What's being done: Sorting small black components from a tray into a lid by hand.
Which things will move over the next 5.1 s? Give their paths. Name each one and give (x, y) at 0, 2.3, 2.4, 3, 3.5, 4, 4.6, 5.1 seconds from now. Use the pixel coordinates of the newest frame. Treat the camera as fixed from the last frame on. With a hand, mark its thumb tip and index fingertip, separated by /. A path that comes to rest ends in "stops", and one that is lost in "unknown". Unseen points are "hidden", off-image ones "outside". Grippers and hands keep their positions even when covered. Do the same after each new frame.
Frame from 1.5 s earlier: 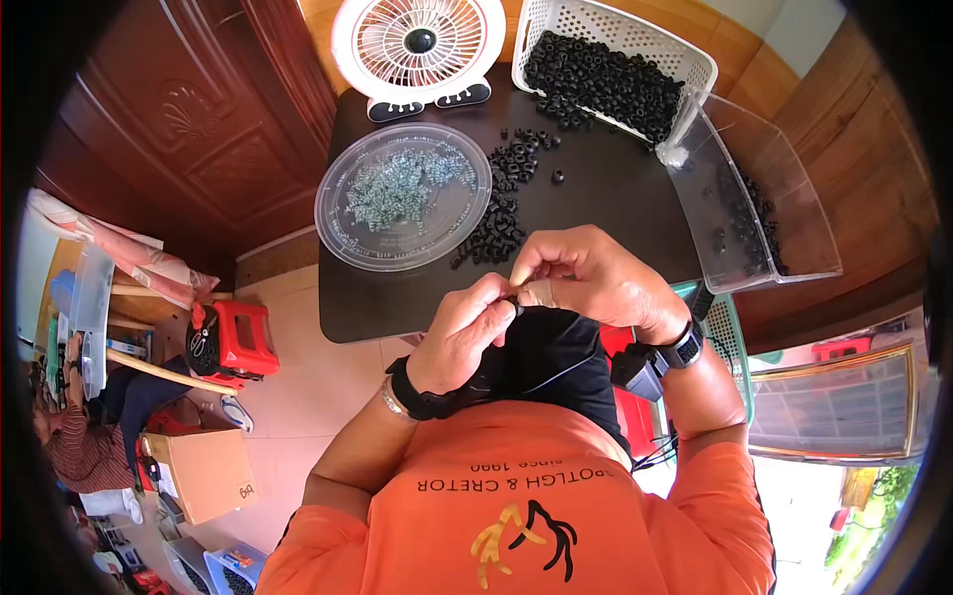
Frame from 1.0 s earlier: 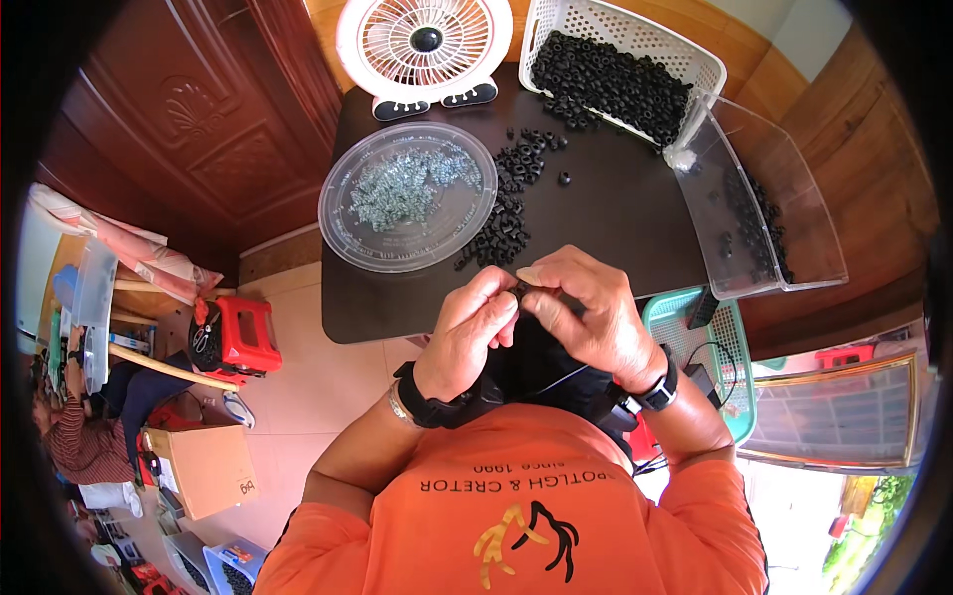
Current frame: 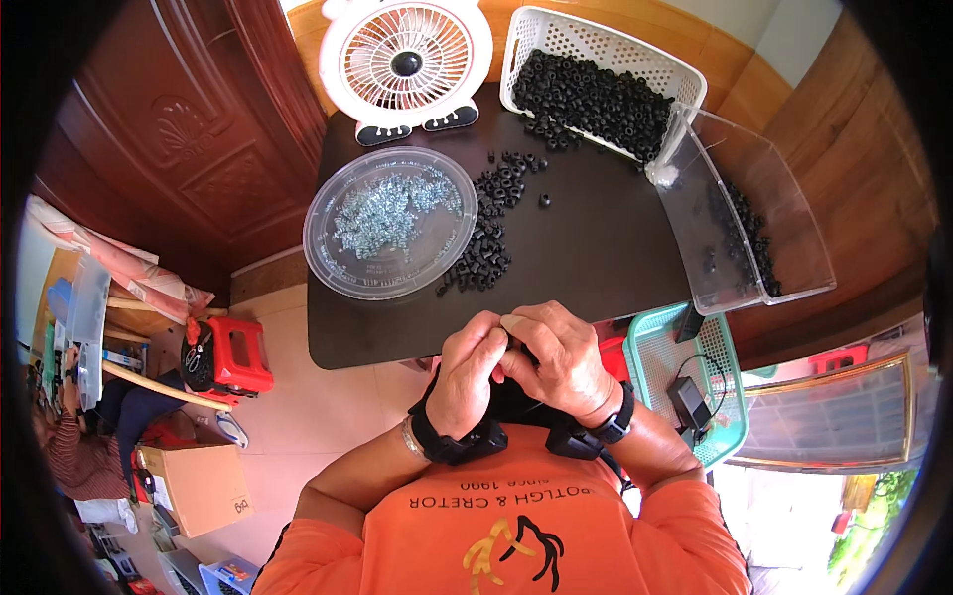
small black plastic cap: (545, 201) (561, 207) (533, 214) (445, 299) (384, 305) (384, 308) (386, 309) (394, 305)
right hand: (503, 353)/(508, 322) (554, 218)/(559, 200) (531, 228)/(536, 204) (463, 318)/(466, 290) (430, 231)/(426, 223) (422, 233)/(424, 229) (451, 224)/(442, 211) (442, 215)/(431, 211)

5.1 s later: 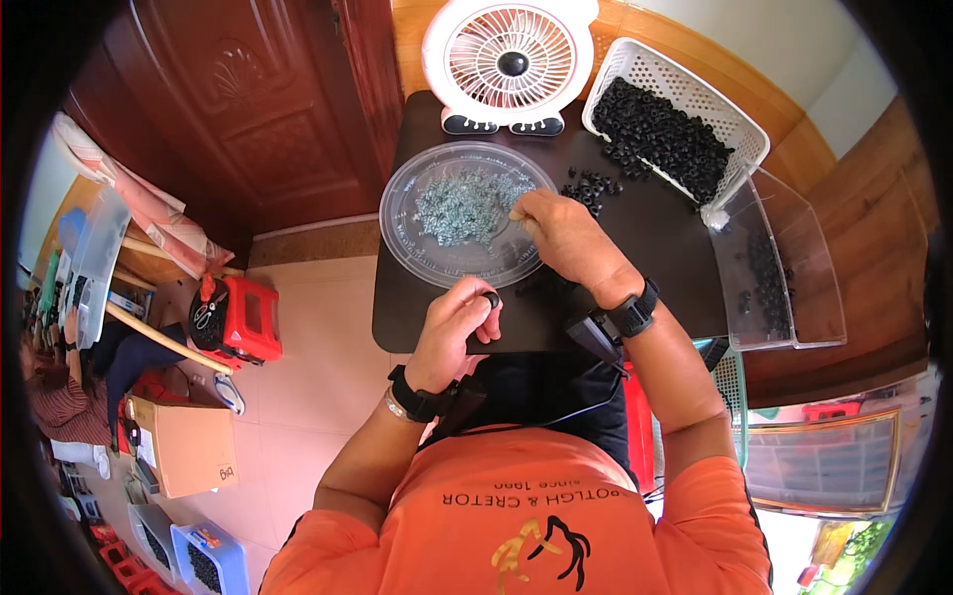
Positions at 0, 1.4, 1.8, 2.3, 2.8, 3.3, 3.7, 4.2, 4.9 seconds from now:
small black plastic cap: (491, 299) (543, 312) (544, 303) (553, 309) (554, 306) (563, 281) (561, 283) (563, 289) (613, 362)
left hand: (485, 298)/(497, 308) (537, 309)/(545, 321) (540, 300)/(549, 310) (548, 312)/(555, 315) (550, 307)/(557, 313) (558, 277)/(565, 284) (555, 280)/(564, 286) (559, 287)/(567, 293) (614, 362)/(614, 364)
right hand: (531, 219)/(520, 213) (552, 310)/(551, 306) (607, 210)/(607, 206) (566, 171)/(576, 168) (596, 215)/(588, 211) (616, 279)/(607, 271) (556, 377)/(555, 372) (534, 372)/(533, 370) (627, 337)/(621, 322)

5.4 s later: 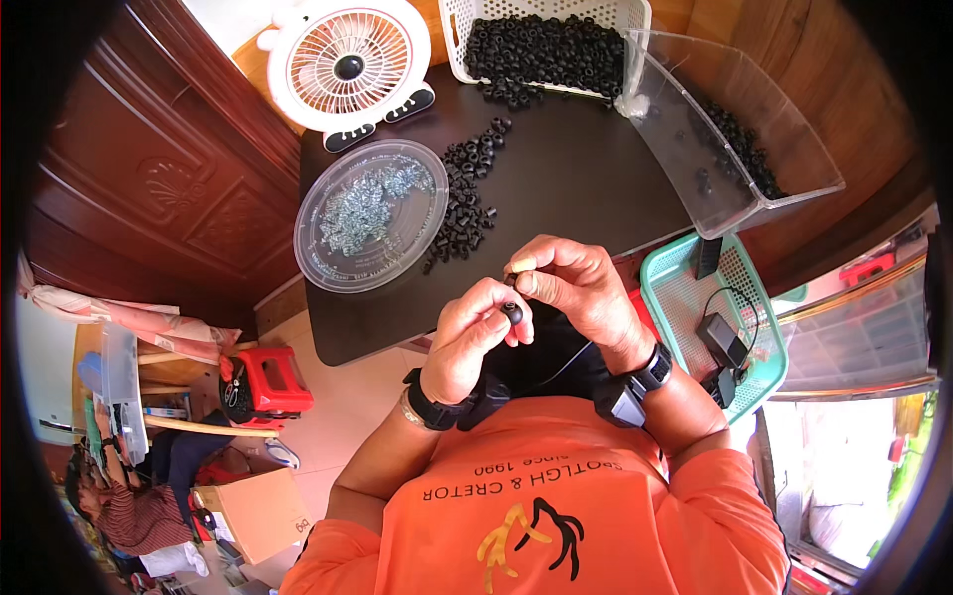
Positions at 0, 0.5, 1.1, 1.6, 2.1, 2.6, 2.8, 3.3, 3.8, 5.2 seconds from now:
small black plastic insert: (511, 278) (522, 283) (526, 269) (513, 294) (517, 294) (519, 288) (520, 273) (510, 288) (515, 301) hidden
left hand: (500, 310)/(522, 313) (510, 310)/(514, 307) (512, 309)/(517, 307) (494, 309)/(506, 318) (495, 306)/(510, 311) (501, 308)/(512, 311) (506, 311)/(515, 314) (500, 314)/(507, 315) (507, 310)/(510, 320) (488, 293)/(516, 290)
right hand: (526, 281)/(514, 269) (534, 284)/(525, 269) (532, 270)/(521, 261) (522, 301)/(516, 287) (529, 298)/(510, 288) (523, 292)/(510, 283) (526, 275)/(514, 265) (525, 282)/(512, 274) (532, 296)/(518, 291) (508, 326)/(499, 287)

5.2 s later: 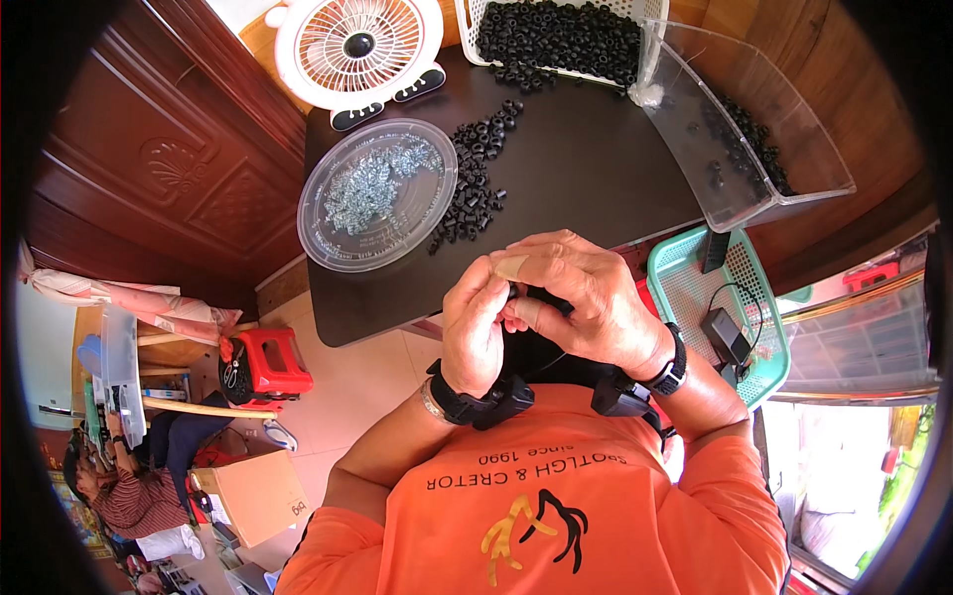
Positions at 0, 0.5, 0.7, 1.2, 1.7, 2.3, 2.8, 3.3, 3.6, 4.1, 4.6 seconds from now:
small black plastic cap: (512, 292) (517, 289) (522, 288) (519, 286) (515, 279) (771, 94) hidden hidden hidden hidden hidden
small black plastic cap: hidden hidden hidden hidden hidden hidden hidden (510, 126) (468, 251) (436, 263) (401, 266)
left hand: (497, 275)/(525, 273) (481, 279)/(523, 274) (492, 281)/(533, 274) (496, 281)/(531, 276) (489, 274)/(524, 264) (433, 259)/(460, 262) (418, 258)/(444, 260) (424, 255)/(453, 255) (449, 250)/(478, 249) (423, 262)/(451, 260) (392, 270)/(412, 268)
right hand: (516, 310)/(509, 269) (515, 319)/(510, 261) (517, 322)/(512, 260) (509, 309)/(512, 260) (511, 295)/(512, 258) (752, 94)/(775, 69) (533, 127)/(532, 116) (512, 142)/(518, 125) (474, 258)/(474, 235) (439, 271)/(429, 248) (414, 215)/(415, 202)

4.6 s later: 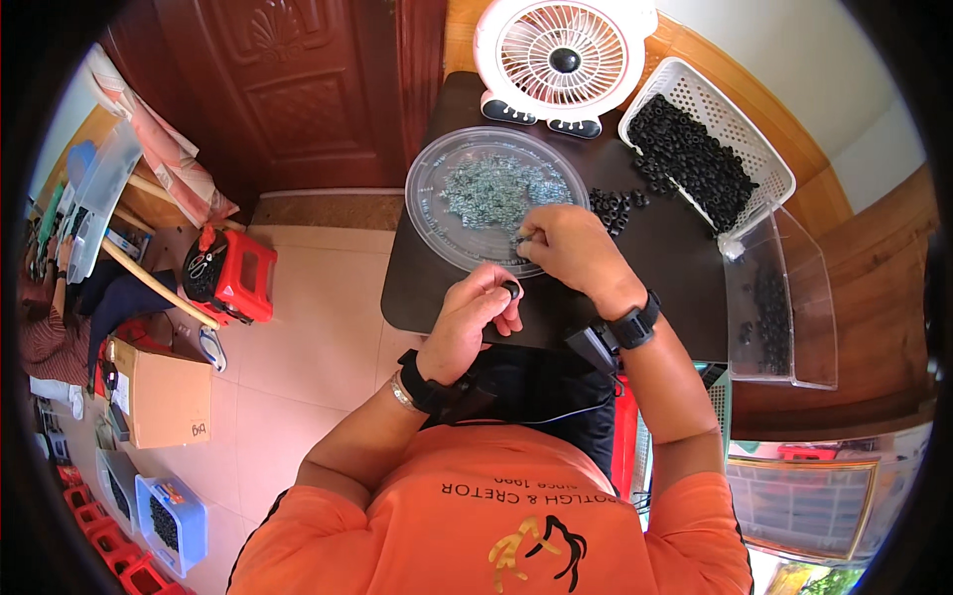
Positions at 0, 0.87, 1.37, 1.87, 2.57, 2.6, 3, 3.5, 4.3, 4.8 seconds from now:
small black plastic cap: (511, 289) (513, 288) (520, 283) (520, 294) (522, 286) (524, 287) (558, 303) (577, 315) stops
left hand: (505, 289)/(516, 295) (506, 288)/(517, 295) (512, 282)/(524, 286) (513, 294)/(524, 298) (516, 289)/(528, 291) (518, 290)/(530, 292) (559, 303)/(561, 307) (577, 311)/(578, 321) stops
right hand: (530, 244)/(534, 233) (545, 226)/(538, 222) (540, 225)/(532, 217) (542, 231)/(542, 221) (534, 249)/(526, 242) (535, 253)/(525, 247) (573, 294)/(567, 286) (601, 329)/(604, 308) (630, 201)/(635, 195) (643, 252)/(634, 246)

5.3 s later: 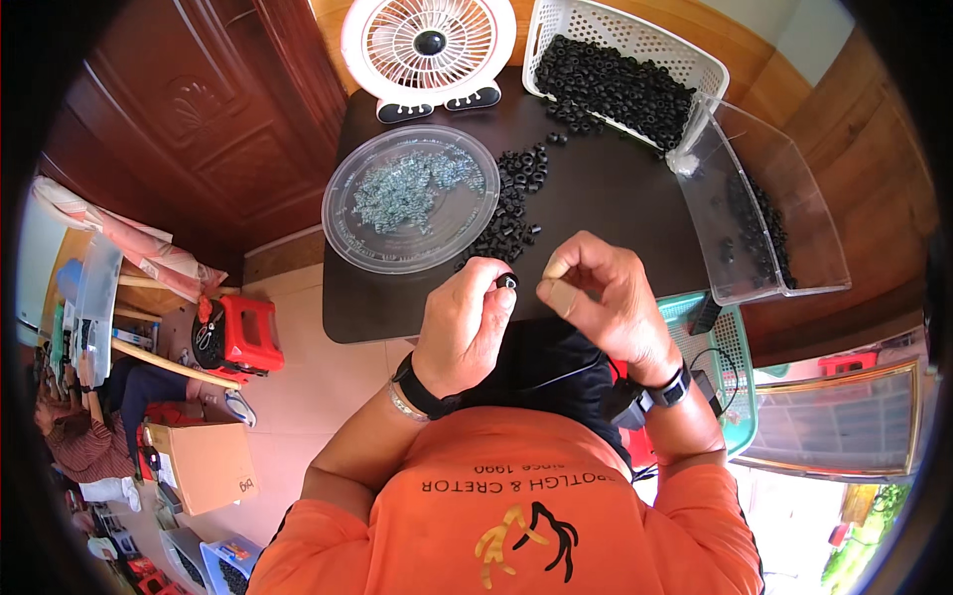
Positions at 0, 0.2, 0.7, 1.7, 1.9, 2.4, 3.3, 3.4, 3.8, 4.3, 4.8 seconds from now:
small black plastic cap: (506, 283) (513, 293) (511, 294) (504, 311) (512, 312) (505, 303) (532, 311) (535, 312) (536, 315) (538, 319) (525, 314)
small black plastic insert: hidden hidden (557, 256) (520, 295) (530, 293) (514, 297) (528, 299) (530, 299) (536, 299) (536, 305) hidden
left hand: (509, 293)/(507, 281) (512, 294)/(509, 282) (509, 300)/(517, 295) (497, 313)/(510, 312) (508, 316)/(515, 313) (504, 307)/(508, 306) (526, 303)/(529, 320) (526, 301)/(533, 319) (518, 304)/(550, 307) (521, 306)/(554, 304) (509, 302)/(532, 304)
right hand: (545, 289)/(550, 280) (540, 300)/(527, 287) (552, 270)/(553, 253) (531, 297)/(522, 283) (536, 296)/(531, 282) (524, 307)/(520, 291) (524, 331)/(534, 291) (522, 332)/(532, 290) (521, 339)/(536, 287) (522, 335)/(537, 291) (518, 327)/(526, 289)

